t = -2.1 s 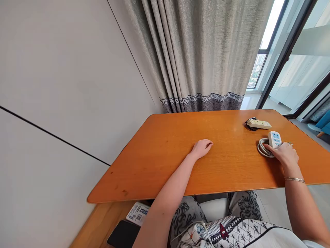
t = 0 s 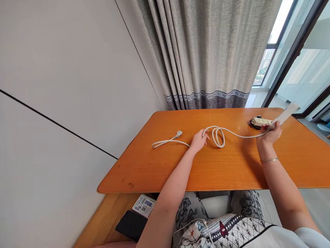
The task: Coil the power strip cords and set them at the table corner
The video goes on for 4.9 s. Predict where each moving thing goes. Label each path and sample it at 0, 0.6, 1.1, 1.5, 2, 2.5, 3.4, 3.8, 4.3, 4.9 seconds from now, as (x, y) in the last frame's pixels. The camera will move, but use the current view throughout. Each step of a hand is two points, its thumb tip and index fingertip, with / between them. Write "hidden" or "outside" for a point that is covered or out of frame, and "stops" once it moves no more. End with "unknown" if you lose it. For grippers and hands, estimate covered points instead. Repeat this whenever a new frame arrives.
white power strip with blue sockets and white cord: (284, 116) (305, 132) (296, 134) (293, 136) (285, 137) (285, 133) (295, 136) stops
cream-yellow power strip with black cord: (262, 122) (262, 122) (262, 122) (262, 122) (262, 122) (262, 122) (239, 116) (224, 112) (262, 126) (307, 149)
left hand: (206, 134)/(207, 130) (152, 130)/(152, 131) (155, 131)/(152, 131) (178, 126)/(174, 122) (204, 135)/(203, 137) (188, 137)/(189, 135) (192, 133)/(195, 132) (211, 136)/(215, 128) (171, 122)/(168, 112) (162, 119)/(167, 114)
right hand: (277, 123)/(276, 125) (294, 134)/(307, 137) unknown

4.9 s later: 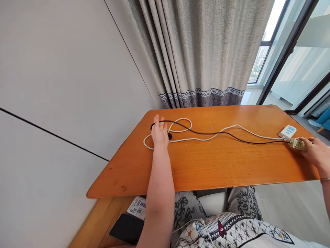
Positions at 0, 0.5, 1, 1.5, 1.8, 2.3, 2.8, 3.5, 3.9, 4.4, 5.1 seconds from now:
white power strip with blue sockets and white cord: (288, 132) (288, 132) (288, 132) (253, 146) (241, 145) (236, 142) (216, 140) (195, 134) (192, 134) (210, 144) (210, 143)
cream-yellow power strip with black cord: (300, 144) (302, 140) (303, 140) (292, 141) (258, 150) (249, 154) (228, 151) (199, 157) (198, 156) (213, 168) (212, 168)
left hand: (154, 119)/(160, 113) (168, 121)/(174, 129) (189, 125)/(192, 128) (211, 133)/(212, 130) (218, 138)/(217, 120) (238, 147)/(244, 140) (210, 134)/(204, 143) (173, 117)/(176, 124) (178, 116)/(180, 123) (182, 118)/(205, 131) unknown
right hand: (299, 146)/(298, 139) (297, 143)/(290, 138) (225, 135)/(222, 125) (212, 114)/(217, 116) (199, 74)/(209, 74) (196, 39)/(204, 45) unknown

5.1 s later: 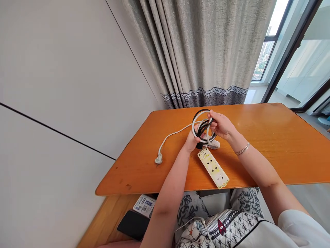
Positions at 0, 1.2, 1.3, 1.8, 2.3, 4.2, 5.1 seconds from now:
cream-yellow power strip with black cord: (213, 168) (211, 166) (211, 165) (210, 159) (210, 161) (214, 164) (212, 167)
right hand: (206, 108)/(208, 118) (208, 128)/(203, 120) (208, 128)/(205, 119) (210, 127)/(211, 116) (207, 128)/(211, 117) (211, 118)/(209, 119) (207, 121)/(207, 120)

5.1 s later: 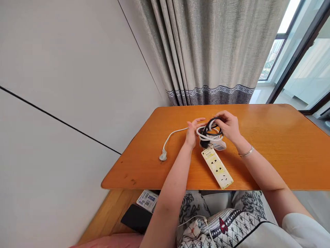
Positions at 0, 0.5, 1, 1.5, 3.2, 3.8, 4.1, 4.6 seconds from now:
white power strip with blue sockets and white cord: (218, 144) (219, 144) (225, 142) (225, 131) (156, 134) stops
cream-yellow power strip with black cord: (217, 167) (219, 170) (221, 165) (218, 149) (145, 140) (143, 142) stops
left hand: (188, 120)/(203, 120) (187, 131)/(188, 130) (203, 126)/(204, 125) (216, 139)/(207, 115) (148, 129)/(145, 132) (155, 131)/(147, 124) (179, 129)/(175, 122) (217, 140)/(218, 135)
right hand: (214, 120)/(214, 119) (211, 123)/(212, 122) (216, 117)/(216, 117) (232, 105)/(233, 104) (213, 127)/(213, 127) (213, 128)/(213, 128) (214, 126)/(214, 126) (220, 140)/(216, 138)

